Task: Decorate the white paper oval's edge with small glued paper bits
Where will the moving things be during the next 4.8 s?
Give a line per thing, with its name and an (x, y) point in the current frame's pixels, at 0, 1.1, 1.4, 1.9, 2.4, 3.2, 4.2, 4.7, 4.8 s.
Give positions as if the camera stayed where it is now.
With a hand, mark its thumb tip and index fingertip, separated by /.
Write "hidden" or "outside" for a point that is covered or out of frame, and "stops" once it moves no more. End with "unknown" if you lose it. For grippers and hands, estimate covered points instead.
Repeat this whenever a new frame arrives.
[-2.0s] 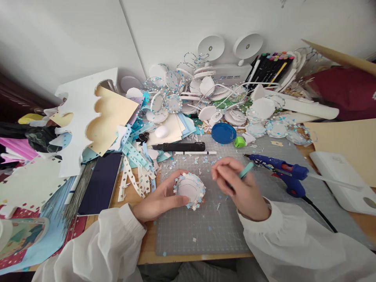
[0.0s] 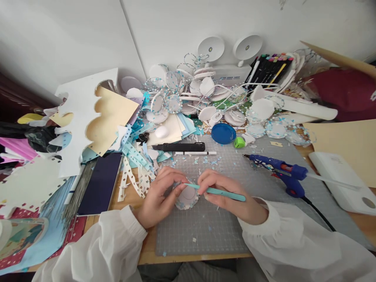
white paper oval with decorated edge: (186, 195) (186, 193) (193, 204) stops
teal tweezers: (215, 191) (252, 173) (246, 166) (253, 179) (258, 191) (239, 177) (185, 168) (192, 166) (187, 168)
left hand: (185, 184)/(189, 185) (173, 176)/(172, 186) (189, 199)/(197, 192) (167, 171)/(171, 182) (168, 169)/(164, 186) (167, 169)/(171, 169) (153, 168)/(155, 168) (154, 170)/(158, 168) (154, 170)/(158, 168)
right hand: (207, 196)/(200, 196) (245, 163)/(240, 163) (235, 156)/(233, 161) (227, 168)/(241, 168) (238, 184)/(248, 182) (221, 171)/(225, 169) (176, 169)/(178, 171) (181, 167)/(182, 168) (177, 169)/(179, 170)

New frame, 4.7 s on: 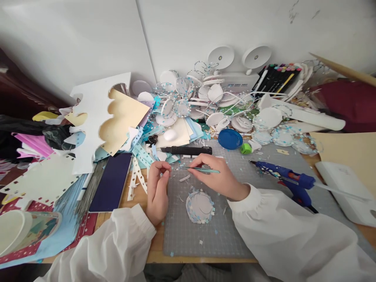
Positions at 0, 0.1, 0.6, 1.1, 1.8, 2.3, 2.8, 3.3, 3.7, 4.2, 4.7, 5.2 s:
teal tweezers: (201, 169) (196, 171) (198, 166) (197, 168) (226, 172) (219, 177) (219, 179) (223, 182) stops
left hand: (165, 171)/(169, 170) (165, 171)/(169, 170) (165, 172)/(169, 172) (167, 172)/(171, 172) (178, 176)/(180, 173) (193, 185)/(197, 180) (193, 186)/(196, 184) (192, 185)/(193, 184) (194, 185)/(195, 185) (192, 183)/(195, 183) stops
right hand: (190, 170)/(191, 171) (186, 172)/(188, 172) (188, 166)/(189, 169) (187, 169)/(189, 170) (210, 172)/(213, 172) (210, 177)/(214, 180) (211, 179)/(215, 182) (213, 183)/(218, 182) (211, 183)/(215, 182) stops

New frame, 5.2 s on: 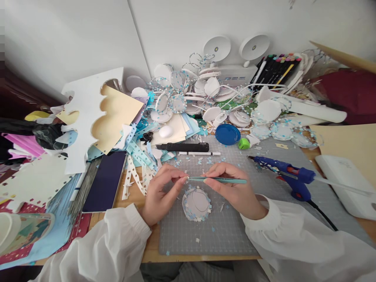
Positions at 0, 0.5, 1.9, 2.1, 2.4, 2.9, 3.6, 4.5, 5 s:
teal tweezers: (217, 180) (219, 181) (165, 196) (165, 197) (166, 200) (170, 208) (174, 215) (174, 216) (177, 218)
blue hot glue gun: (288, 171) (288, 171) (288, 171) (288, 171) (283, 170) (261, 145) (232, 167) (232, 168) (275, 168)
left hand: (184, 179)/(188, 179) (185, 180)/(188, 179) (175, 171)/(173, 187) (177, 173)/(174, 188) (180, 174)/(175, 190) (186, 180)/(180, 198) (193, 190)/(183, 207) (192, 192)/(181, 207) (191, 192)/(186, 208)
right hand: (205, 180)/(210, 181) (207, 179)/(213, 184) (283, 209)/(279, 212) (296, 199)/(306, 188) (280, 183)/(287, 185) (244, 160)/(258, 162) (231, 175)/(237, 176) (231, 173)/(240, 179) (262, 173)/(273, 176)

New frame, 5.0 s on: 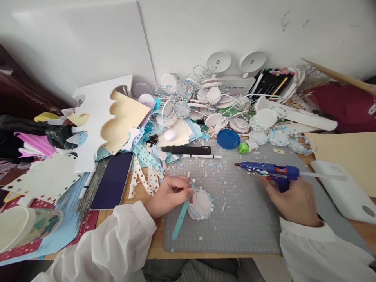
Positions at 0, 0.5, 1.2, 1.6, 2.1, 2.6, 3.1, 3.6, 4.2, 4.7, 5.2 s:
teal tweezers: (183, 214) (186, 209) (223, 191) (234, 165) (231, 168) (230, 169) (228, 169) (227, 170) (226, 169) (226, 169) (242, 165)
small white paper bit: (193, 180) (189, 175) (204, 179) (214, 181) (214, 186) (213, 186) (212, 186) (212, 187) (212, 188) (211, 187) hidden
left hand: (196, 190)/(191, 205) (191, 181)/(194, 198) (186, 170)/(188, 188) (198, 190)/(198, 192) (195, 186)/(196, 190) (196, 188)/(197, 191) (196, 188)/(197, 192) (197, 190)/(198, 194) (197, 190)/(199, 193) (197, 189)/(198, 194) (195, 188)/(196, 197)
right hand: (261, 175)/(272, 179) (257, 220)/(246, 208) (211, 180)/(203, 181) (226, 170)/(225, 169) (222, 175)/(222, 175) (221, 176)/(220, 176) (220, 176)/(219, 176) (219, 176)/(219, 176) (219, 176)/(219, 175) (218, 175)/(220, 175) (225, 163)/(229, 165)

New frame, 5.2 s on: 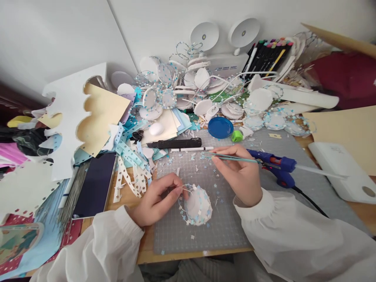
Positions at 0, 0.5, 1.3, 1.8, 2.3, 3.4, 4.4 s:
white paper oval with decorated edge: (196, 205) (192, 224) (195, 210) stops
teal tweezers: (231, 158) (214, 162) (218, 169) (213, 178) (214, 176) (215, 177) (227, 172)
small white paper bit: hidden hidden (187, 173) (184, 182) (184, 183) (184, 183) hidden
left hand: (181, 189)/(184, 197) (185, 203)/(181, 212) (182, 182)/(184, 180) (183, 185)/(186, 186) (182, 186)/(187, 186) (181, 186)/(187, 187) (176, 178)/(167, 194)
right hand: (213, 158)/(218, 159) (202, 161)/(204, 162) (204, 171)/(210, 171) (200, 181)/(206, 182) (202, 180)/(208, 179) (202, 181)/(208, 180) (209, 171)/(212, 172)

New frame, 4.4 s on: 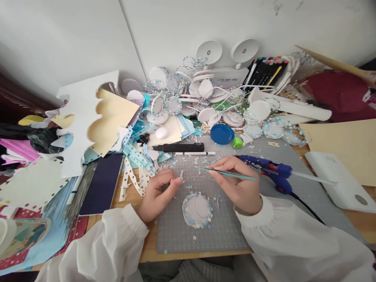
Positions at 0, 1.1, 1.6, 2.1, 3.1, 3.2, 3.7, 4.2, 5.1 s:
teal tweezers: (229, 174) (167, 208) (167, 207) (169, 210) (174, 214) (174, 214) (173, 214) (174, 214) (177, 215)
blue hot glue gun: (270, 167) (270, 167) (269, 163) (236, 149) (223, 166) (223, 166) (223, 165) (222, 166) (263, 166)
small white paper bit: hidden (179, 176) (180, 175) (184, 175) (191, 182) (191, 182) (191, 181) (190, 181) (185, 181)
left hand: (182, 178)/(173, 193) (180, 178)/(174, 197) (181, 177)/(173, 196) (183, 182)/(175, 200) (188, 189)/(176, 205) (189, 189)/(176, 205) (190, 189)/(176, 206) (190, 189)/(177, 206) (188, 187)/(183, 206)
right hand: (212, 173)/(216, 174) (284, 203)/(290, 205) (256, 176)/(279, 173) (227, 165)/(237, 166) (224, 175)/(233, 178) (224, 175)/(232, 177) (224, 175)/(232, 177) (225, 175)/(232, 177) (259, 175)/(267, 174)

